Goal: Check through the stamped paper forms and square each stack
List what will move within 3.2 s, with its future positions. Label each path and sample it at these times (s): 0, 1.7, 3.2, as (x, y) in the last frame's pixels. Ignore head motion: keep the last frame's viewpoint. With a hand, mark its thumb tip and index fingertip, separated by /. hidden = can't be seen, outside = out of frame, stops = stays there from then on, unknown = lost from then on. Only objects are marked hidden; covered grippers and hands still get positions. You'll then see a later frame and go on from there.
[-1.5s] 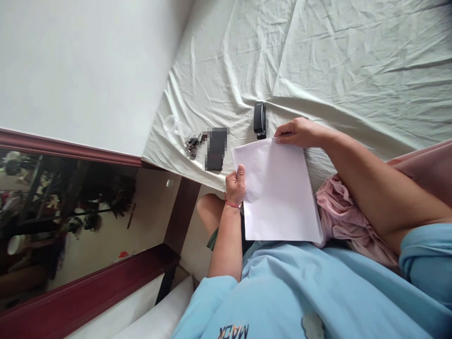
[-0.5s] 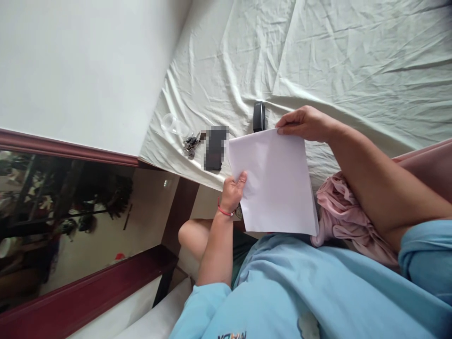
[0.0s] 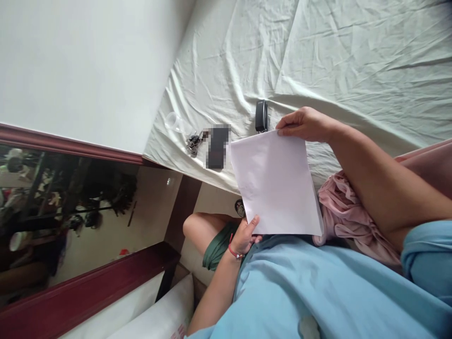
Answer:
stack of white paper forms: (276, 183) (283, 190) (285, 192)
left hand: (262, 215)/(266, 217) (267, 226)/(268, 245) (268, 227)/(270, 246)
right hand: (275, 135)/(278, 135) (283, 136)/(280, 141) (281, 138)/(280, 145)

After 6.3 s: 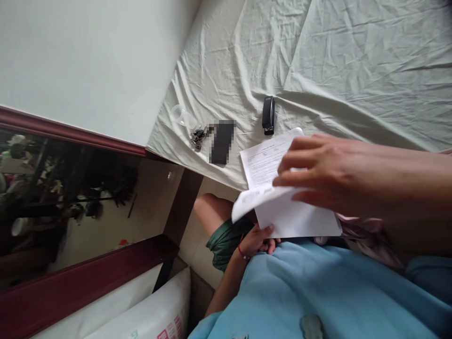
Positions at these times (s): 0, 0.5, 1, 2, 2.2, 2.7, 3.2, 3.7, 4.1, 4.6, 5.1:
stack of white paper forms: (288, 191) (289, 189) (290, 192) (286, 190) (287, 189) (294, 194) (295, 196) (294, 197) (291, 184) (290, 180) (291, 179)
left hand: (276, 222)/(279, 238) (274, 224)/(278, 242) (277, 228)/(280, 247) (240, 171)/(239, 169) (247, 160)/(250, 166) (253, 161)/(256, 168) (255, 163)/(257, 174) (255, 156)/(258, 165) (256, 141)/(257, 150) (259, 137)/(259, 145) (254, 129)/(261, 116)
right hand: (290, 197)/(287, 201) (285, 139)/(278, 140) (278, 138)/(279, 144) (276, 133)/(277, 140) (279, 133)/(278, 140) (269, 142)/(273, 150) (262, 149)/(258, 154) (275, 140)/(275, 146) (281, 129)/(279, 136) (285, 125)/(277, 126) (286, 124)/(278, 128)

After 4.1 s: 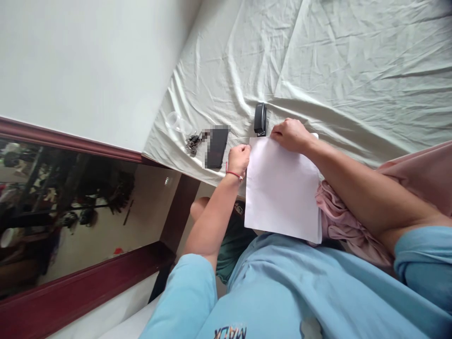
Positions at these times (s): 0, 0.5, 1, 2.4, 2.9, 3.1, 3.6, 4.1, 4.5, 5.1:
stack of white paper forms: (285, 186) (283, 183) (285, 182) (288, 186) (285, 187) (285, 189) (285, 187) (286, 187) (272, 185) (274, 187)
left hand: (249, 146)/(250, 155) (253, 142)/(252, 150) (247, 135)/(253, 122) (247, 155)/(241, 143) (235, 165)/(252, 175) (245, 170)/(251, 184) (247, 171)/(248, 186) (253, 173)/(251, 187) (240, 175)/(239, 189) (241, 174)/(240, 188)
right hand: (273, 134)/(271, 140) (277, 130)/(270, 131) (278, 129)/(271, 133) (277, 135)/(269, 132) (270, 136)/(265, 136) (270, 137)/(264, 136) (270, 136)/(264, 137) (269, 135)/(264, 136) (272, 134)/(270, 137) (276, 136)/(273, 140)

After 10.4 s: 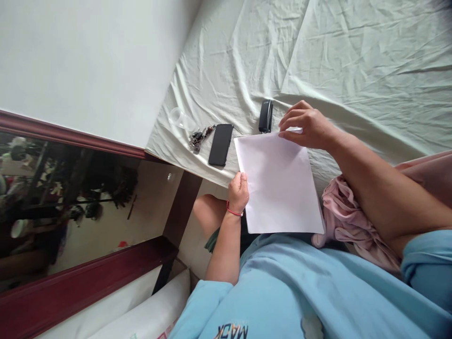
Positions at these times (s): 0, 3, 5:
right hand: (278, 135)/(278, 137) (275, 130)/(271, 132) (280, 170)/(275, 171)

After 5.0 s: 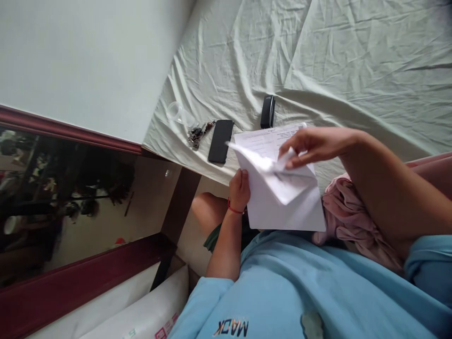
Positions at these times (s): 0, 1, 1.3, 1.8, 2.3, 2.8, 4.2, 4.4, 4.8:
stack of white paper forms: (280, 181) (279, 185) (280, 187) (283, 187) (285, 181) (293, 179) (295, 183) (295, 193) (284, 178)
left hand: (247, 168)/(245, 181) (246, 175)/(247, 185) (249, 172)/(246, 185) (243, 146)/(248, 153) (253, 135)/(256, 140) unknown
right hand: (284, 169)/(278, 169) (274, 131)/(271, 138) (278, 131)/(278, 139) (280, 132)/(283, 140) (287, 128)/(283, 133) (289, 121)/(290, 127) (291, 129)/(286, 132) (286, 136)/(282, 138) (282, 125)/(282, 127)

